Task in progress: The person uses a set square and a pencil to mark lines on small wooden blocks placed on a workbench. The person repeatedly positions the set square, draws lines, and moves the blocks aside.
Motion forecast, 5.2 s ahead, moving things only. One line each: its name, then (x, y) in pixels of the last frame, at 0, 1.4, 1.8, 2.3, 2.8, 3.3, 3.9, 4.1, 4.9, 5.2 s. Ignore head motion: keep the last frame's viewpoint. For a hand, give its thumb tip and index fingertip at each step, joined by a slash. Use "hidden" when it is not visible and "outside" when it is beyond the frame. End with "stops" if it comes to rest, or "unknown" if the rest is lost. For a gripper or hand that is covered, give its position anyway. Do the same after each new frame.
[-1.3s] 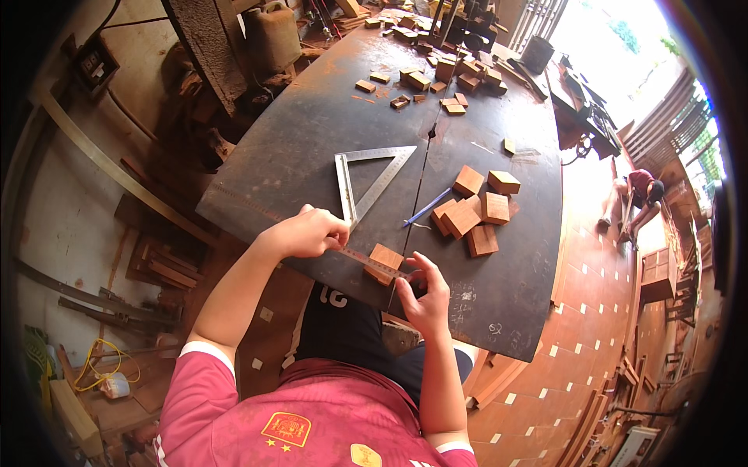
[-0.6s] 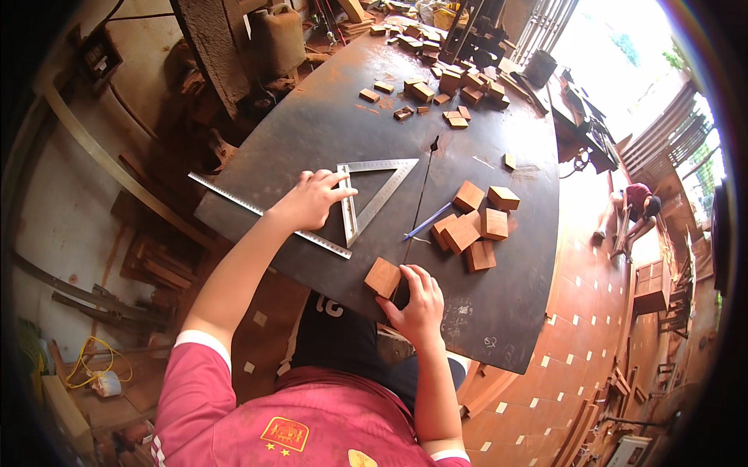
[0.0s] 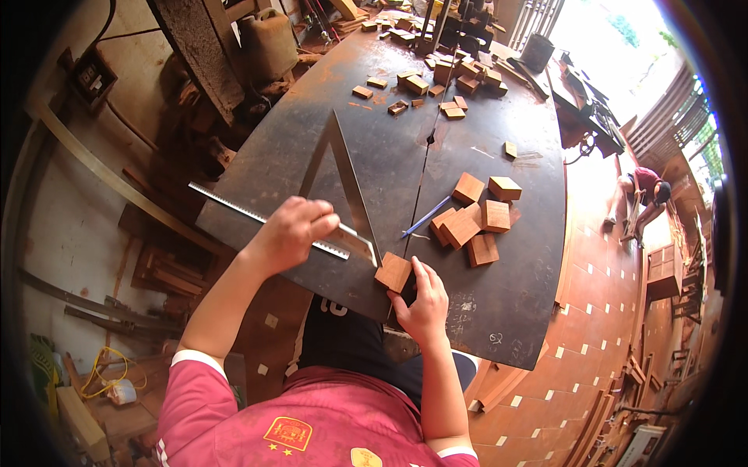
metal triangular set square: (335, 193) (357, 248) (353, 248) (343, 254) (350, 234) (355, 240) stops
small square wooden block: (394, 272) (387, 279) (383, 280) (376, 283) (379, 269) stops
blue pen: (427, 216) (427, 216) (427, 216) (427, 216) (427, 216) (427, 216) (427, 216) (427, 216) (454, 274) (486, 310)
left hand: (322, 227)/(333, 223) (338, 267)/(335, 278) (337, 272)/(335, 272) (326, 280)/(323, 276) (321, 251)/(322, 248) stops
right hand: (395, 293)/(415, 257) (388, 298)/(405, 266) (366, 302)/(401, 283) (372, 301)/(394, 263) (366, 283)/(399, 256) (375, 291)/(394, 261) (373, 291)/(394, 260) (405, 262)/(419, 247) (449, 293)/(448, 300) (468, 297)/(476, 299)

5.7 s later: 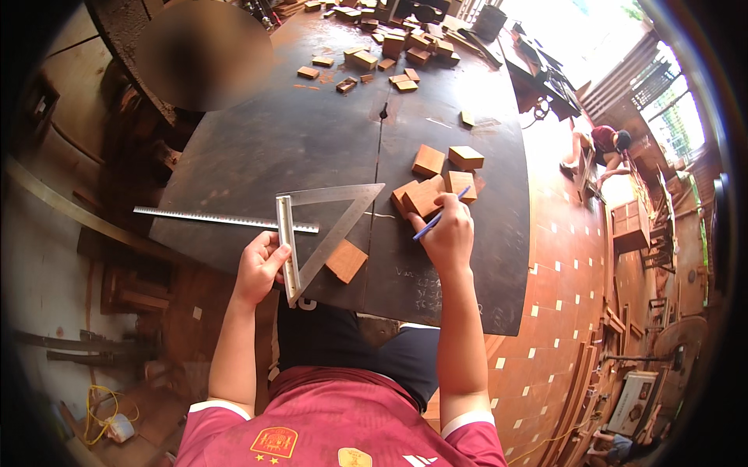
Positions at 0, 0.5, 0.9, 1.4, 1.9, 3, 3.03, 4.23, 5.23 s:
blue pen: (441, 214) (376, 277) (385, 267) (382, 269) (381, 270) (422, 255) (422, 247) (399, 238) (400, 239)
right hand: (413, 218)/(437, 205) (346, 288)/(371, 269) (356, 268)/(376, 256) (353, 280)/(373, 259) (351, 281)/(373, 261) (431, 244)/(396, 240) (424, 239)/(395, 237) (366, 248)/(374, 244) (367, 250)/(375, 245)

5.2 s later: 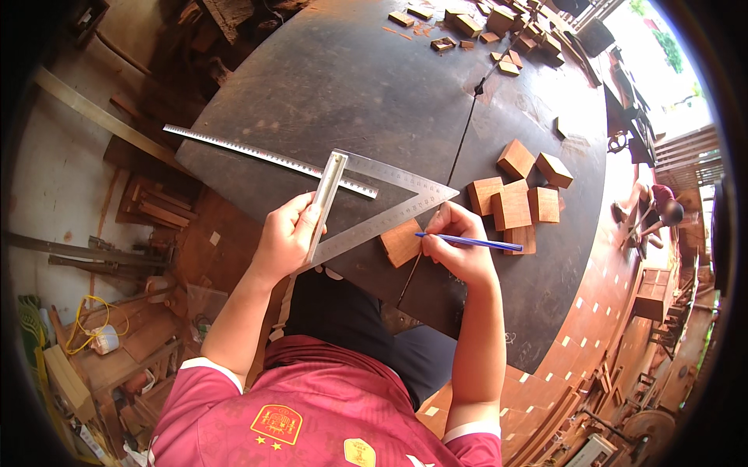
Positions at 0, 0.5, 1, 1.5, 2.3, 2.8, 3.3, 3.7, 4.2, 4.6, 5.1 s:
metal triangular set square: (365, 204) (368, 204) (373, 199) (376, 199) (380, 198) (375, 192) (373, 192) (362, 184) (294, 151) (325, 162) (365, 182)
small square wooden block: (402, 242) (402, 242) (402, 242) (402, 242) (402, 242) (393, 241) (388, 240) (376, 234) (373, 219) (373, 226) (383, 242)
blue pen: (469, 242) (468, 241) (466, 240) (466, 241) (465, 242) (460, 246) (456, 249) (439, 240) (376, 250) (378, 257) (399, 279)
left hand: (317, 205)/(327, 195) (322, 202)/(332, 195) (329, 194)/(339, 191) (330, 195)/(340, 191) (333, 194)/(344, 192) (329, 187)/(339, 182) (327, 187)/(338, 182) (316, 179)/(321, 173) (288, 150)/(296, 145) (302, 159)/(311, 165) (316, 182)/(326, 177)
right hand: (423, 238)/(434, 235) (421, 238)/(431, 238) (420, 236)/(430, 237) (420, 237)/(430, 238) (418, 237)/(429, 238) (414, 240)/(424, 240) (409, 241)/(420, 241) (395, 238)/(408, 235) (349, 241)/(394, 216) (356, 255)/(396, 229) (369, 264)/(406, 240)

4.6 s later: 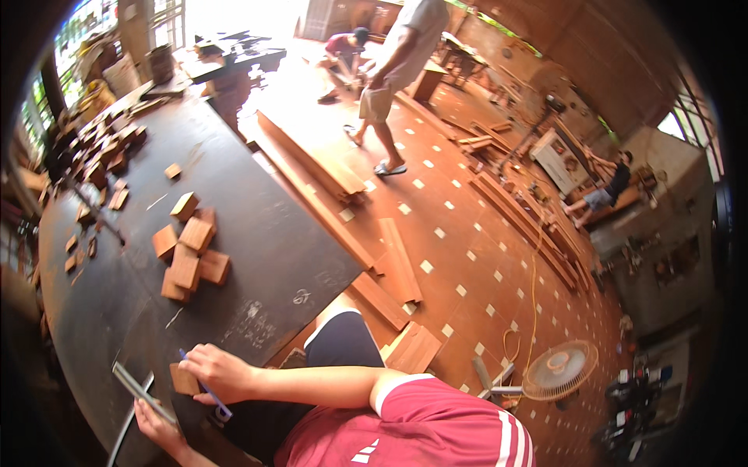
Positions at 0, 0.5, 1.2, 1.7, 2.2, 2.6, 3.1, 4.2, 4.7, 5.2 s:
metal triangular set square: (146, 385) (157, 368) (166, 375) stops
blue pen: (206, 384) (217, 379) (219, 379) (220, 378) (220, 377) (208, 343) stops
left hand: (140, 400)/(147, 395) (150, 401)/(151, 391) stops
right hand: (203, 399)/(185, 365) (206, 394)/(187, 364) (208, 395)/(189, 364) (210, 392)/(190, 365) (198, 385)/(187, 362) (189, 357)/(187, 354) (191, 366)/(194, 359) stops

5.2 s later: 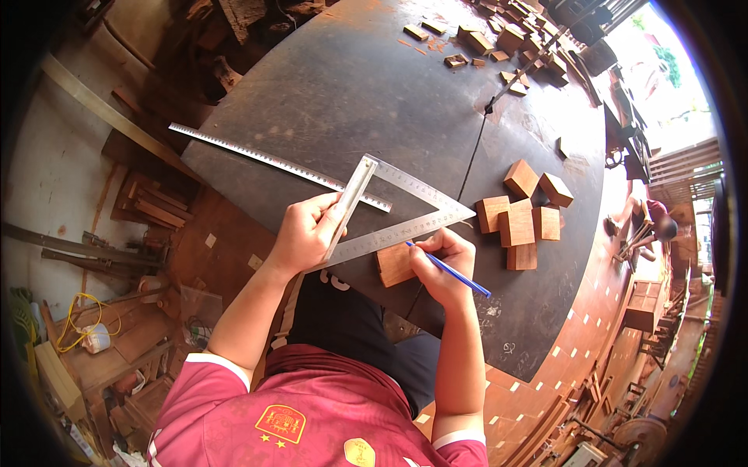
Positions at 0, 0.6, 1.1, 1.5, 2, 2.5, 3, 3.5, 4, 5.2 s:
metal triangular set square: (382, 212) (382, 213) (383, 213) (382, 213) (381, 213) (370, 199) (371, 222) (384, 227) (374, 238) (381, 240)
small square wooden block: (396, 264) (396, 264) (396, 264) (396, 264) (396, 264) (396, 264) (399, 253) stops
blue pen: (449, 269) (448, 270) (447, 269) (447, 269) (447, 270) (435, 287) (417, 270) (416, 267) (416, 266) (448, 269)
left hand: (341, 205)/(353, 200) (340, 207)/(352, 198) (342, 205)/(353, 199) (341, 204)/(352, 198) (340, 205)/(351, 199) (325, 201)/(336, 200) (340, 247)/(335, 239) (352, 303)/(362, 250) (363, 303)/(386, 253) (384, 296)/(408, 239)
right hand: (410, 246)/(421, 257) (409, 247)/(420, 258) (407, 247)/(419, 259) (410, 245)/(419, 255) (410, 247)/(420, 258) (405, 277)/(425, 254) (387, 270)/(423, 237) (389, 266)/(423, 234) (392, 265)/(424, 234) (422, 242)/(431, 246)

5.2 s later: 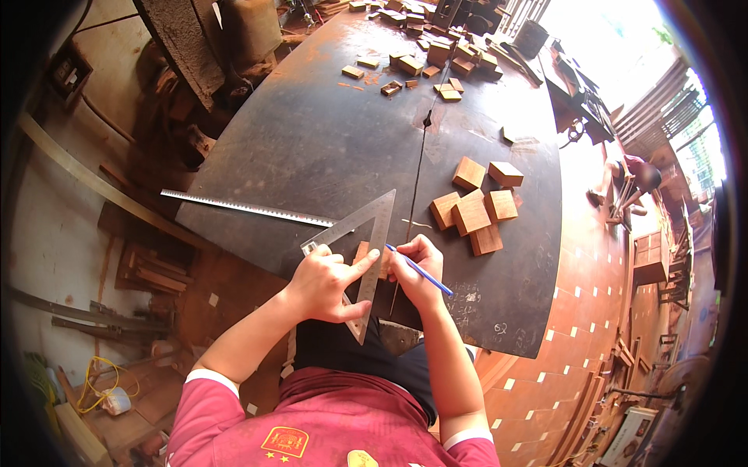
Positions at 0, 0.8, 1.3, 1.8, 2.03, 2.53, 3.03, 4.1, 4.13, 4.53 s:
metal triangular set square: (353, 257) (353, 258) (354, 259) (354, 260) (353, 259) (354, 259) (354, 260) (353, 263) (353, 263) (308, 246)
blue pen: (420, 270) (420, 269) (420, 267) (431, 288) (426, 281) (422, 268) (430, 290) (440, 297) (444, 295) (419, 284)
left hand: (367, 305)/(375, 251) (367, 305)/(377, 252) (369, 305)/(377, 252) (369, 305)/(375, 253) (369, 306)/(375, 254) (369, 306)/(377, 253) (370, 307)/(376, 255) (369, 309)/(376, 257) (369, 309)/(375, 258) (332, 294)/(328, 240)
right hand: (390, 251)/(399, 253) (388, 252)/(395, 256) (390, 250)/(396, 255) (398, 278)/(403, 285) (392, 267)/(399, 272) (390, 254)/(397, 261) (394, 277)/(402, 283) (402, 284)/(409, 287) (411, 278)/(416, 280) (392, 271)/(404, 245)

